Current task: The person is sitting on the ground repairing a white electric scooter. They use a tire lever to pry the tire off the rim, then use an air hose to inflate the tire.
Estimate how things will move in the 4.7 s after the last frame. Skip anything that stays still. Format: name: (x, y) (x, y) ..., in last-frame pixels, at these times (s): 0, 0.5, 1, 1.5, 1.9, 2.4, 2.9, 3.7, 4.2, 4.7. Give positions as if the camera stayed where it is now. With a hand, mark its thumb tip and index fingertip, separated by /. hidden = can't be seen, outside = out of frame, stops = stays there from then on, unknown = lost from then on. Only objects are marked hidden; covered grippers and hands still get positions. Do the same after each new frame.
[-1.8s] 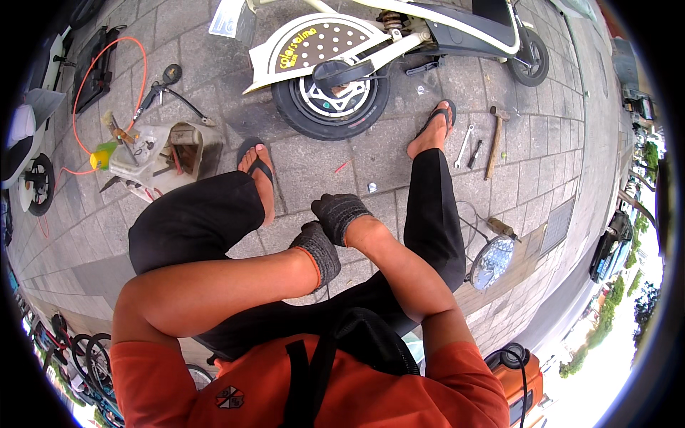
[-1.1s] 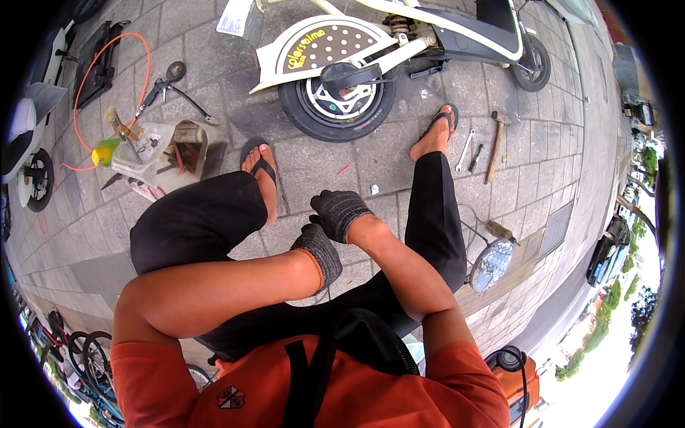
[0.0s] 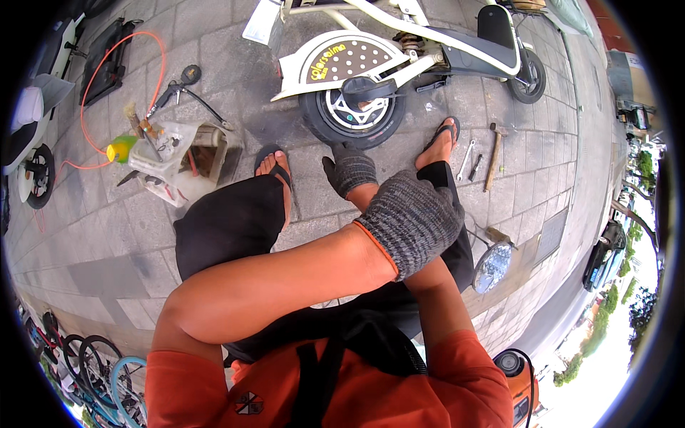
scooter rear wheel with black tire and white hub: (353, 103) (352, 102) (357, 104) (355, 104) (354, 104) (348, 102) (368, 106) (365, 105) (359, 107) (357, 106)
left hand: (417, 220)/(420, 209) (472, 230)/(471, 221) (488, 251)/(486, 242) (494, 254)/(496, 245) (493, 253)/(491, 250) (490, 254)/(489, 247) (491, 263)/(490, 257) (490, 246)/(486, 242) (489, 254)/(489, 249) (483, 249)/(483, 241)
right hand: (327, 162)/(336, 149) (336, 145)/(343, 135) (394, 145)/(400, 141) (315, 138)/(315, 144) (360, 141)/(361, 147) (316, 137)/(316, 143) (375, 154)/(380, 155) (383, 148)/(392, 145) (352, 145)/(352, 155) (373, 132)/(371, 149)

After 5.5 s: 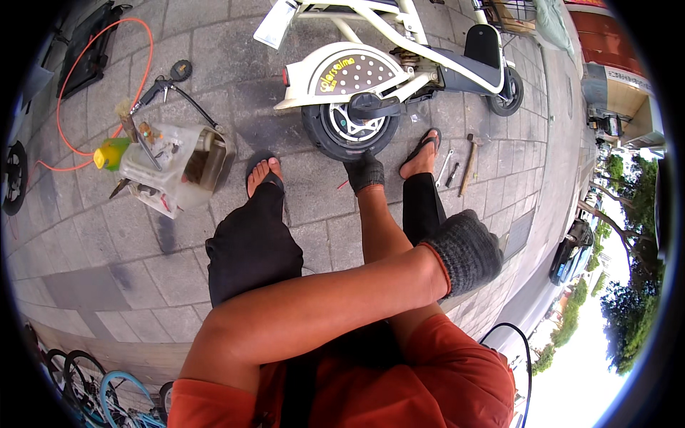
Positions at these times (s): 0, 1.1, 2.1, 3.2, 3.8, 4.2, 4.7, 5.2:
right hand: (367, 146)/(358, 138) (350, 162)/(354, 143) (331, 154)/(338, 137) (361, 163)/(368, 145) (386, 152)/(389, 123) (386, 151)/(387, 123) (384, 150)/(385, 124) (384, 150)/(383, 127)

